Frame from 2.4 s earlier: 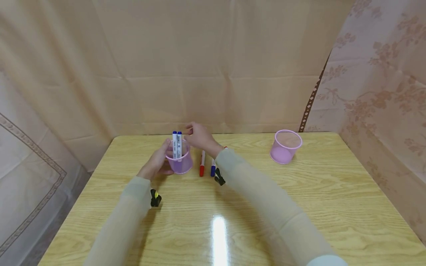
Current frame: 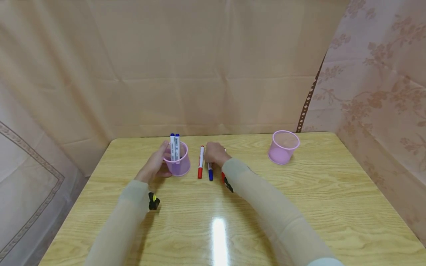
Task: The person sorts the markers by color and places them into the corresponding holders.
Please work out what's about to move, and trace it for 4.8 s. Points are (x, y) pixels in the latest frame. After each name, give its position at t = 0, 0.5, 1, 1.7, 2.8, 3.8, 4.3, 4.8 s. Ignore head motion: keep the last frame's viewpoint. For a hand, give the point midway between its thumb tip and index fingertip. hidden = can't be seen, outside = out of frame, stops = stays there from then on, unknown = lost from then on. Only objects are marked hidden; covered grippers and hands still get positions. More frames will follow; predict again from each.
white marker with blue cap: (210, 166) (212, 169) (212, 169) (211, 170) (208, 160) (194, 161) (189, 156) (184, 151)
right hand: (209, 156) (209, 158) (209, 158) (209, 159) (202, 148) (190, 141) (186, 137) (184, 131)

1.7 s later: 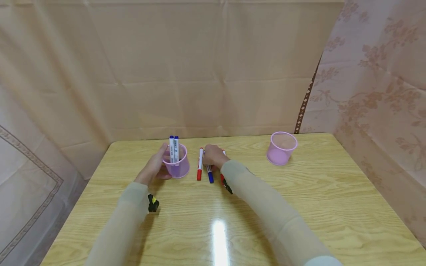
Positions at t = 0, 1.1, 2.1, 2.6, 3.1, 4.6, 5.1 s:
white marker with blue cap: (208, 168) (203, 158) (192, 155) (188, 151) (185, 148) (181, 138) (180, 140)
right hand: (208, 160) (201, 149) (190, 143) (186, 139) (183, 133) (182, 123) (181, 125)

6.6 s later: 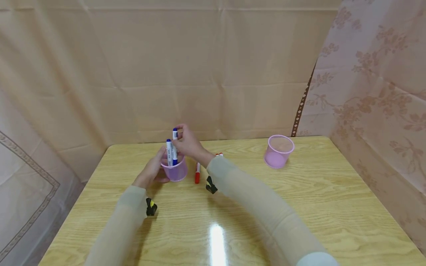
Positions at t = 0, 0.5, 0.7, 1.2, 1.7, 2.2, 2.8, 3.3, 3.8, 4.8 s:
right hand: (174, 134) (172, 135) (171, 136) (172, 136) (172, 138) (173, 138) (173, 141) (173, 144) stops

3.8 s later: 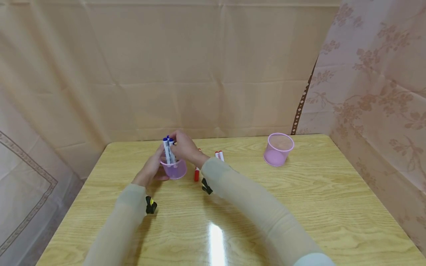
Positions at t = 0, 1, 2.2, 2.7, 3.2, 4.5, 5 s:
left hand: (167, 148) (168, 149) (167, 149) (167, 149) (167, 149) (163, 143) (183, 136)
right hand: (172, 142) (170, 142) (177, 141) (178, 145) (178, 145) (203, 145) (229, 143)

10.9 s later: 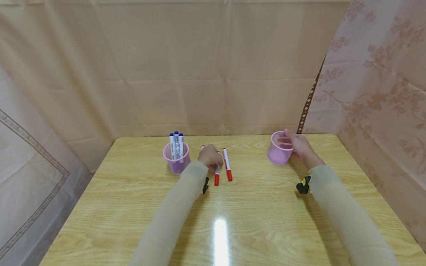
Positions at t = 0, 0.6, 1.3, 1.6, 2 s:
white marker with red cap: (217, 170) (219, 167) (237, 164) (244, 161) (256, 159)
left hand: (220, 163) (222, 159) (242, 155) (250, 152) (263, 149)

